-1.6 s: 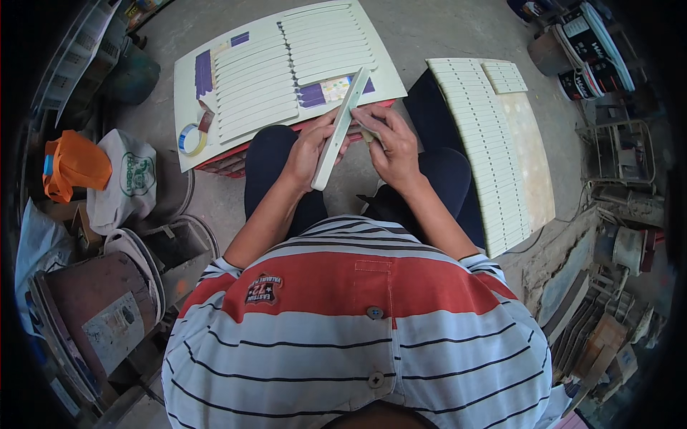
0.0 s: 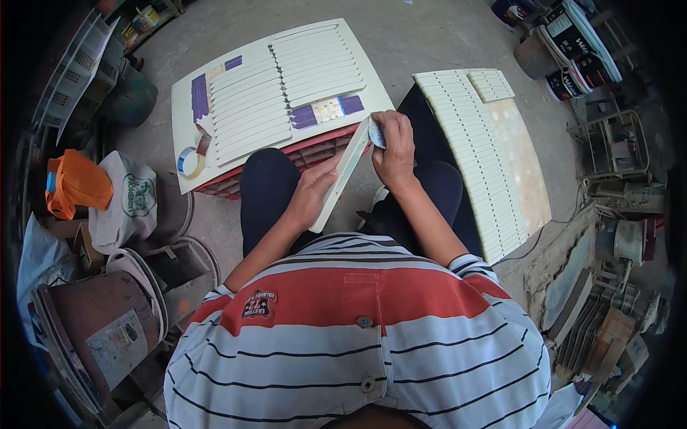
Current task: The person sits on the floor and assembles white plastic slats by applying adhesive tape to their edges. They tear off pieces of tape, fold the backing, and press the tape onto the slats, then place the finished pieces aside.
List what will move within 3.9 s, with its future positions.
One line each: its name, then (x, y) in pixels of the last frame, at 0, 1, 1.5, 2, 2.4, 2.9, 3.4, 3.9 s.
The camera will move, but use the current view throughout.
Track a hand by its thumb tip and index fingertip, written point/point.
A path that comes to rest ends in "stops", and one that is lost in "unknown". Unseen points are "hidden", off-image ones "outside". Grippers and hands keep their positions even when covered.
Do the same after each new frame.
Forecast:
long white slat: (342, 175) (338, 172) (335, 174) (332, 168) (338, 174) (331, 176) (328, 173) (338, 171)
folded piece of sandpaper: (377, 133) (359, 156) (362, 135) (349, 153) (361, 141) (353, 149) (347, 149) (377, 110)
left hand: (335, 174)/(347, 155) (332, 168)/(344, 148) (330, 163)/(342, 147) (326, 160)/(341, 148) (335, 162)/(347, 148) (326, 164)/(339, 153) stops
right hand: (386, 135)/(381, 113) (368, 155)/(361, 132) (373, 147)/(358, 121) (363, 166)/(341, 144) (372, 159)/(352, 131) (364, 162)/(340, 142) (363, 159)/(343, 137) (383, 126)/(372, 98)

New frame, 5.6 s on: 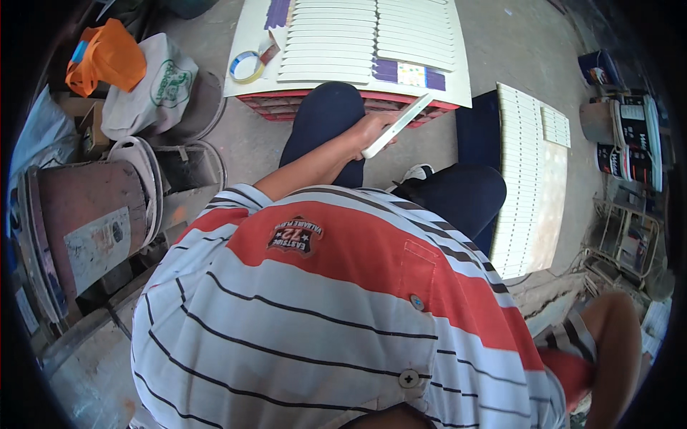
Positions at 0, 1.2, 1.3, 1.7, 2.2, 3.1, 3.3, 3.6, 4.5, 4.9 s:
folded piece of sandpaper: hidden hidden hidden (417, 121) (445, 102) (448, 99) (461, 95) (432, 105) (448, 92) (446, 93)
left hand: (394, 117)/(405, 120) (391, 113)/(403, 117) (389, 114)/(401, 117) (390, 114)/(404, 116) (403, 120)/(415, 112) (405, 125)/(419, 114) (408, 124)/(420, 116) (403, 112)/(414, 107) stops

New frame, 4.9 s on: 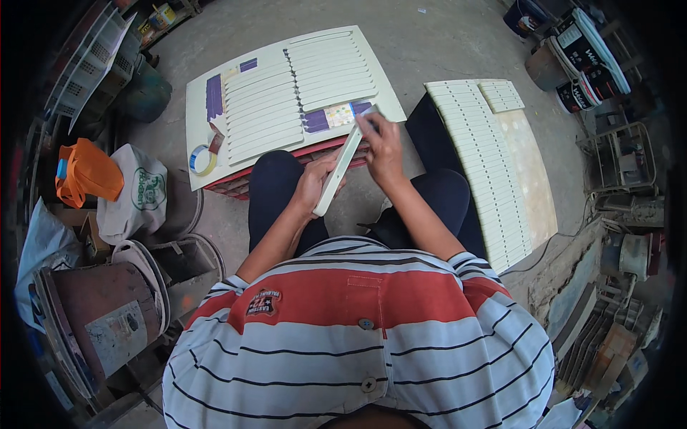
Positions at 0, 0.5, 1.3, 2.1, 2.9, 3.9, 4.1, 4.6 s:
long white slat: (340, 168) (331, 142) (321, 143) (308, 146) (319, 152) (326, 168) (331, 169) (324, 166)
folded piece of sandpaper: (368, 119) (339, 151) (327, 156) (313, 163) (333, 138) (356, 116) (361, 112) (356, 115)
left hand: (335, 158)/(348, 144) (323, 136)/(339, 129) (311, 136)/(326, 141) (298, 139)/(315, 141) (306, 145)/(324, 144) (319, 161)/(331, 146) (322, 161)/(333, 147) (317, 157)/(334, 144)
right hand: (373, 143)/(357, 117) (351, 168)/(329, 149) (338, 174)/(315, 160) (325, 183)/(301, 175) (340, 165)/(316, 149) (362, 136)/(343, 113) (365, 136)/(347, 111) (358, 145)/(338, 122)

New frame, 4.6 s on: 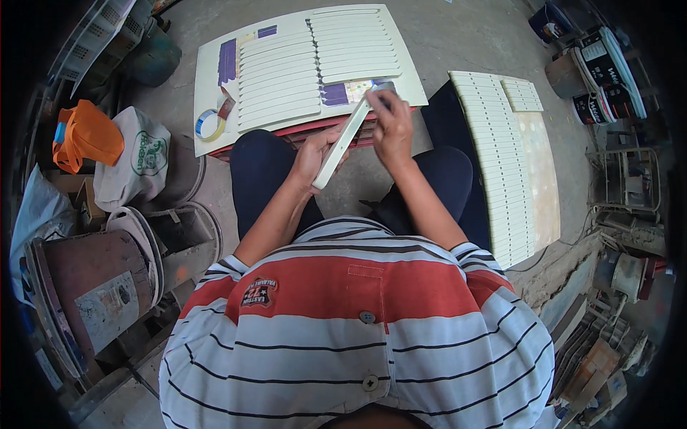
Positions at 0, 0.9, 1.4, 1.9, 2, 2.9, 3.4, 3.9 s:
long white slat: (342, 142) (338, 128) (334, 116) (332, 114) (334, 115) (345, 124) (322, 96) (303, 76)
folded piece of sandpaper: (381, 93) (352, 119) (351, 119) (345, 119) (346, 118) (371, 93) (341, 128) (383, 122)
left hand: (336, 131)/(354, 120) (329, 121)/(346, 109) (324, 111)/(340, 102) (322, 109)/(339, 101) (324, 109)/(340, 101) (337, 115)/(353, 108) (320, 94)/(335, 83) (308, 87)/(314, 71)
right hand: (379, 124)/(363, 97) (360, 145)/(338, 123) (355, 151)/(333, 135) (355, 146)/(333, 128) (354, 149)/(332, 131) (374, 119)/(358, 95) (353, 147)/(329, 129) (379, 129)/(372, 97)

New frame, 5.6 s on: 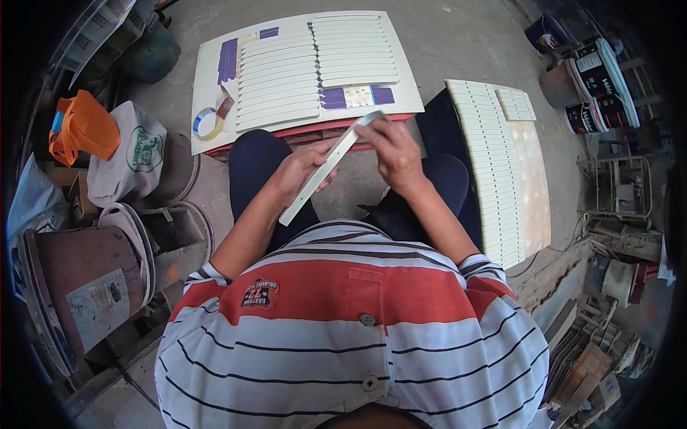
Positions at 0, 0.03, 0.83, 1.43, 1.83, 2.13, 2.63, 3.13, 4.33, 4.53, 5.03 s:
long white slat: (320, 174) (320, 173) (325, 172) (329, 171) (330, 171) (330, 171) (331, 164) (332, 166) (329, 174) (333, 169) (349, 154)
folded piece of sandpaper: (371, 120) (379, 116) (381, 117) (392, 112) (393, 116) (391, 113) (382, 114) (349, 146) (381, 118) (382, 119) (390, 121)
left hand: (325, 158)/(346, 139) (325, 158)/(346, 139) (331, 153)/(352, 138) (329, 162)/(356, 141) (326, 163)/(356, 141) (326, 160)/(356, 138) (311, 119)/(353, 132) (308, 116)/(354, 130) (345, 145)/(358, 144) (347, 146)/(355, 148) (352, 149)/(357, 159)
right hand: (380, 147)/(359, 129) (385, 143)/(366, 123) (390, 139)/(373, 123) (395, 137)/(379, 121) (397, 141)/(380, 125) (396, 139)/(380, 119) (377, 145)/(358, 126) (363, 160)/(343, 145) (384, 141)/(371, 119) (386, 144)/(372, 126) (399, 154)/(382, 140)

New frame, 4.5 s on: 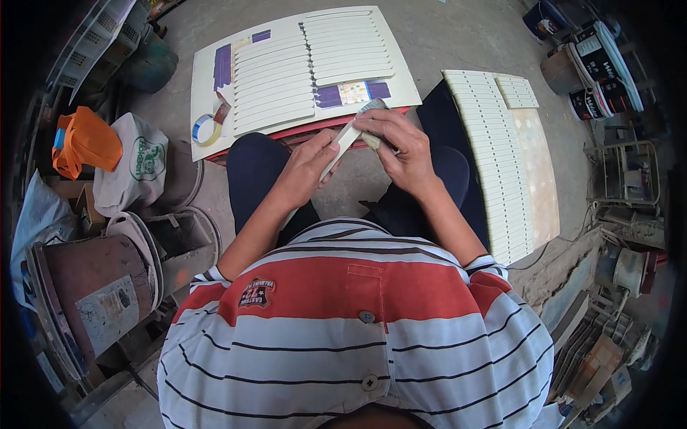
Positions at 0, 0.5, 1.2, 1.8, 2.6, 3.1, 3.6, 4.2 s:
long white slat: (326, 167) (341, 151) (342, 152) (348, 158) (342, 152) (348, 160) (343, 148) (330, 170)
folded piece of sandpaper: (371, 114) (380, 115) (384, 114) (381, 118) (388, 122) (387, 118) (381, 125) (364, 138)
left hand: (338, 144)/(348, 145) (343, 146)/(349, 156) (343, 151)/(344, 161) (348, 156)/(343, 168) (343, 151)/(346, 160) (347, 159)/(352, 169) (345, 145)/(340, 159) (330, 130)/(353, 154)
right hand: (378, 139)/(362, 122) (392, 148)/(372, 136) (396, 149)/(374, 136) (395, 154)/(373, 140) (397, 159)/(377, 144) (395, 153)/(377, 138) (388, 154)/(370, 141) (376, 156)/(356, 144)

